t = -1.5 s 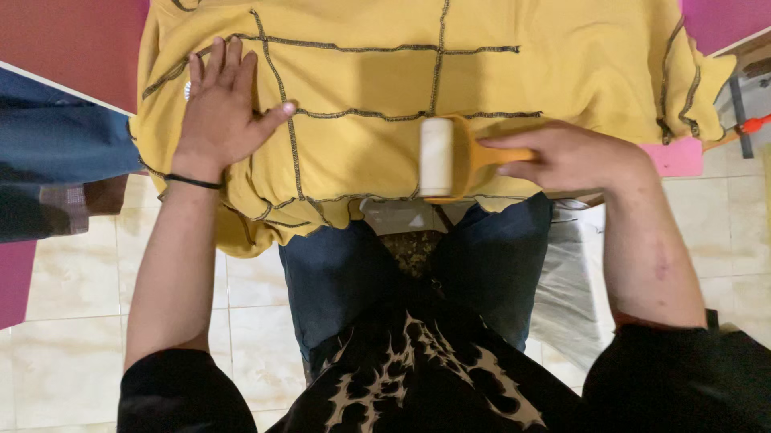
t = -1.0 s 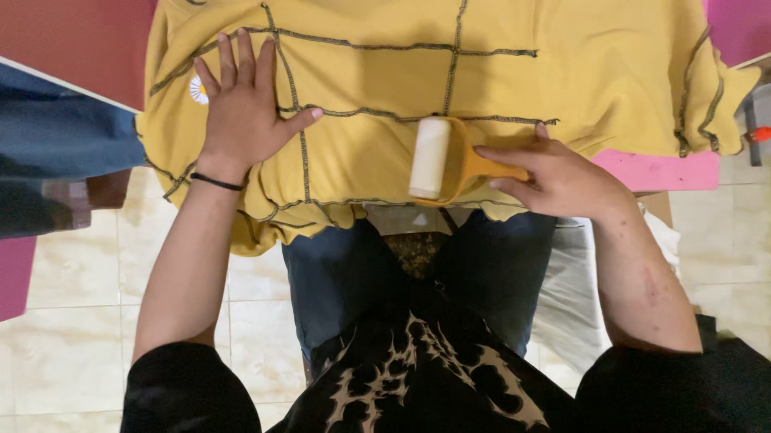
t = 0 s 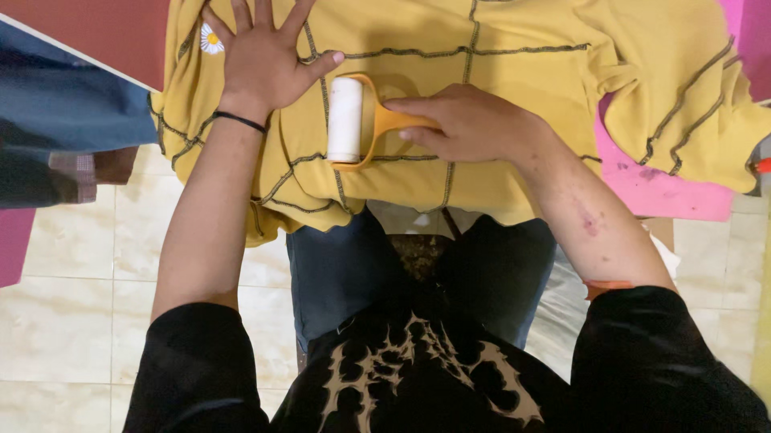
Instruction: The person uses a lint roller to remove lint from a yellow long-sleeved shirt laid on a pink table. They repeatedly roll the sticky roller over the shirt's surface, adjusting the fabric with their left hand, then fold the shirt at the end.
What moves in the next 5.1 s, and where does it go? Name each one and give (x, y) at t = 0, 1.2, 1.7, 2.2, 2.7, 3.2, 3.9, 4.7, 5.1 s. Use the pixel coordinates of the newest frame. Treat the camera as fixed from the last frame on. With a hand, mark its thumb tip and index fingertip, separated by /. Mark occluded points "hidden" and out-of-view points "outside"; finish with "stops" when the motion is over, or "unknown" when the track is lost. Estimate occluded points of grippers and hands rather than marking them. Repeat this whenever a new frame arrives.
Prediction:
lint roller with orange handle: (366, 120) (557, 174) (491, 97) (542, 123) (537, 72) (555, 64) (596, 133) (616, 185) (567, 171)
yellow long-sleeved shirt: (428, 102) (412, 108) (405, 98) (394, 90) (423, 99) (420, 89) (403, 84) (415, 103) (417, 113)
left hand: (339, 60)/outside (327, 153)/(304, 103) (305, 98)/(295, 52) (391, 138)/(389, 89) (411, 101)/(413, 47) (413, 88)/(400, 37) (391, 131)/(377, 68) (399, 160)/(385, 101) (393, 168)/(377, 108)
right hand: (411, 139)/(395, 108) (588, 211)/(581, 170) (525, 134)/(529, 101) (563, 155)/(567, 118) (556, 131)/(570, 57) (570, 103)/(596, 60) (610, 163)/(628, 134) (643, 227)/(650, 186) (609, 196)/(599, 161)

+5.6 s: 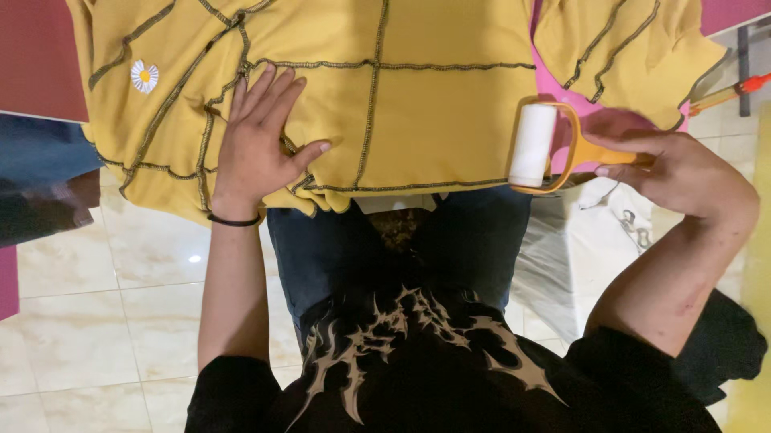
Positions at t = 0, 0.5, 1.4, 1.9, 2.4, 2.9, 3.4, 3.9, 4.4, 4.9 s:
lint roller with orange handle: (555, 148) (384, 158) (346, 170) (399, 163) (428, 123) (428, 133) (386, 166) (340, 114) (337, 85) (516, 100)
yellow long-sleeved shirt: (355, 96) (376, 98) (361, 95) (356, 92) (376, 80) (376, 85) (380, 86) (390, 81) (388, 73) (387, 73)
left hand: (331, 144)/(302, 83) (294, 166)/(256, 87) (249, 200)/(230, 98) (241, 199)/(258, 93) (309, 150)/(305, 29) (293, 183)/(298, 71) (297, 179)/(279, 51) (292, 183)/(270, 50) (289, 187)/(266, 56) (284, 192)/(266, 62)
right hand: (599, 171)/(582, 131) (430, 168)/(406, 137) (385, 181)/(360, 150) (440, 177)/(418, 143) (467, 138)/(450, 104) (475, 147)/(454, 116) (431, 182)/(413, 149) (382, 144)/(374, 107) (371, 111)/(363, 71) (547, 132)/(551, 99)

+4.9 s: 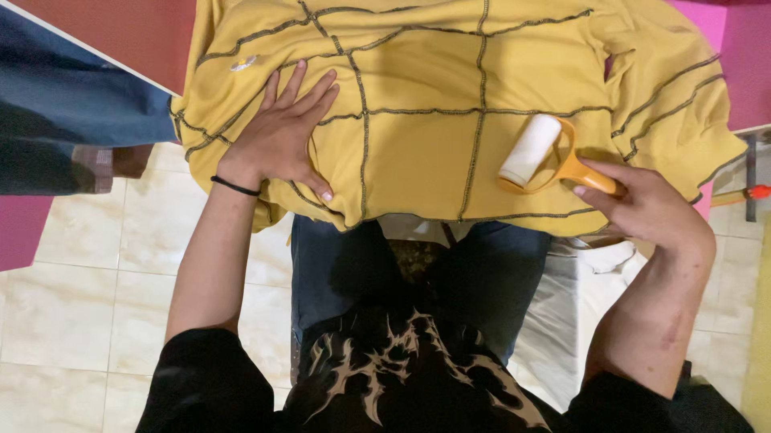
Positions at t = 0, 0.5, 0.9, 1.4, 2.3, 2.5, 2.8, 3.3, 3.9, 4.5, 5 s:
lint roller with orange handle: (549, 158) (460, 90) (572, 160) (525, 128) (606, 152) (541, 79) (514, 29) (548, 70) (496, 1) (494, 5) (532, 63)
yellow long-sleeved shirt: (440, 114) (443, 107) (467, 110) (456, 112) (477, 114) (460, 106) (465, 106) (456, 107) (457, 119) stops
left hand: (324, 204)/(333, 87) (334, 203)/(338, 94) (398, 210)/(416, 128) (324, 111)/(289, 55) (439, 91)/outside (418, 58)/outside (381, 63)/(357, 0) (392, 79)/outside (371, 85)/(339, 3) (369, 95)/(330, 11) (367, 101)/(330, 9)
right hand: (575, 190)/(580, 162) (491, 126)/(494, 89) (585, 197)/(608, 161) (564, 152)/(574, 132) (633, 195)/(651, 171) (575, 119)/(592, 93) (548, 68)/(557, 35) (600, 95)/(596, 66) (515, 30)/outside (518, 24)/(513, 5) (557, 90)/(560, 59)

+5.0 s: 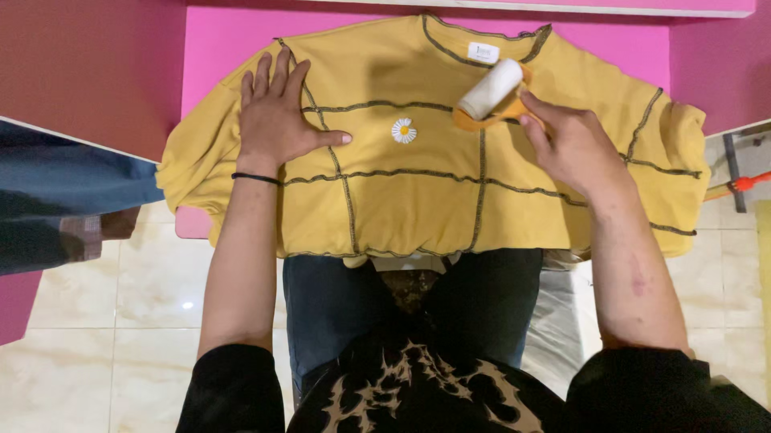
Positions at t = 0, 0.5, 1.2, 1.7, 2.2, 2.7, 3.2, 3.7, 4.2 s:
lint roller with orange handle: (496, 97) (412, 41) (496, 110) (395, 68) (417, 75) (460, 127) (394, 70) (490, 166) (361, 61)
right hand: (523, 121)/(522, 92) (445, 47)/(436, 22) (527, 125)/(519, 100) (424, 87)/(422, 58) (444, 100)/(444, 72) (482, 158)/(487, 127) (420, 93)/(419, 62) (513, 198)/(516, 164) (389, 77)/(385, 47)

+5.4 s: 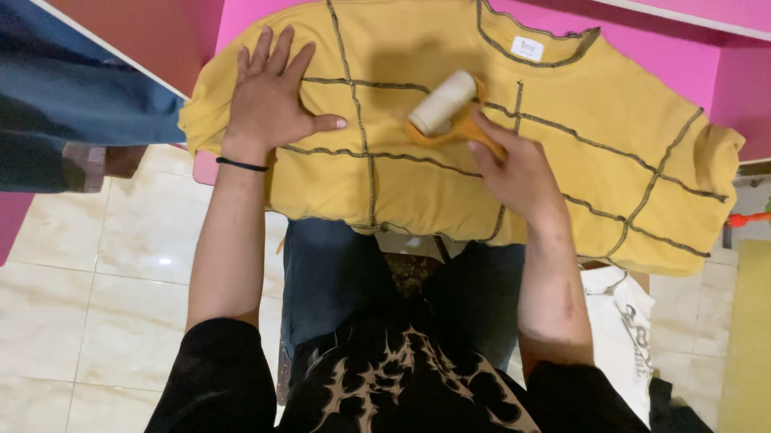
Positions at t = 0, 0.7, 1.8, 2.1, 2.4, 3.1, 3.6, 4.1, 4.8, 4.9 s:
lint roller with orange handle: (452, 111) (355, 23) (346, 79) (456, 141) (440, 136) (456, 139) (590, 171) (568, 141) (558, 145) (574, 171)
yellow long-sleeved shirt: (458, 135) (464, 130) (469, 129) (464, 122) (466, 128) (475, 129) (501, 139) (505, 136) (493, 135) (489, 132)
left hand: (344, 128)/(308, 45) (323, 116)/(289, 69) (309, 120)/(280, 76) (277, 130)/(245, 92) (225, 136)/(197, 122) (197, 90)/(192, 95) (333, 44)/(327, 32) (426, 116)/(418, 59) (395, 144)/(389, 50) (397, 136)/(385, 50)
right hand: (474, 148)/(478, 116) (374, 46)/(375, 9) (371, 106)/(362, 68) (486, 175)/(480, 136) (470, 165)/(460, 129) (483, 180)/(480, 144) (608, 207)/(620, 177) (581, 178)/(592, 146) (572, 181)/(582, 150) (589, 205)/(598, 174)

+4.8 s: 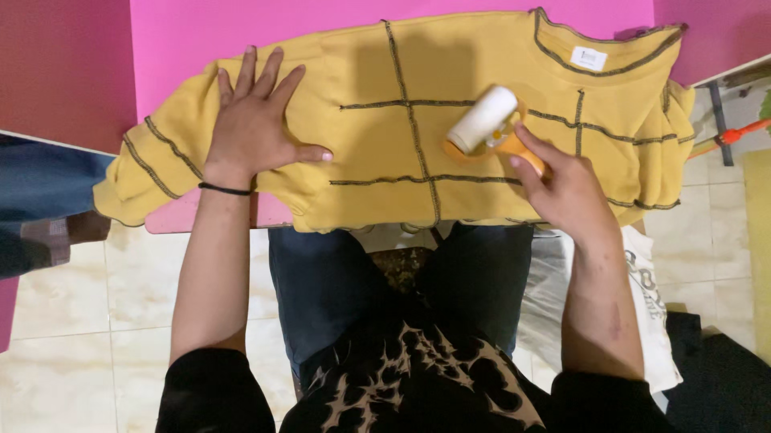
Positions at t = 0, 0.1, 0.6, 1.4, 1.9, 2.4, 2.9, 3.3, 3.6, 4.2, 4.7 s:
lint roller with orange handle: (493, 129) (514, 152) (395, 38) (339, 88) (446, 77) (340, 74) (410, 87) (327, 94) (507, 109) (343, 112) (503, 138)
yellow long-sleeved shirt: (428, 130) (422, 129) (419, 132) (415, 146) (411, 142) (415, 142) (407, 142) stops
left hand: (329, 164)/(298, 69) (328, 155)/(291, 71) (294, 162)/(252, 106) (263, 146)/(218, 102) (262, 176)/(214, 115) (261, 179)/(212, 115) (258, 173)/(216, 114) (249, 167)/(217, 114) (249, 165)/(218, 113) (255, 153)/(212, 100) (252, 157)/(215, 108)
right hand: (514, 163)/(519, 128) (536, 185)/(540, 149) (421, 68)/(421, 29) (374, 93)/(349, 63) (487, 90)/(470, 59) (370, 93)/(347, 52) (446, 101)/(423, 64) (365, 112)/(337, 73) (547, 131)/(530, 97) (382, 128)/(356, 93) (541, 165)/(525, 129)

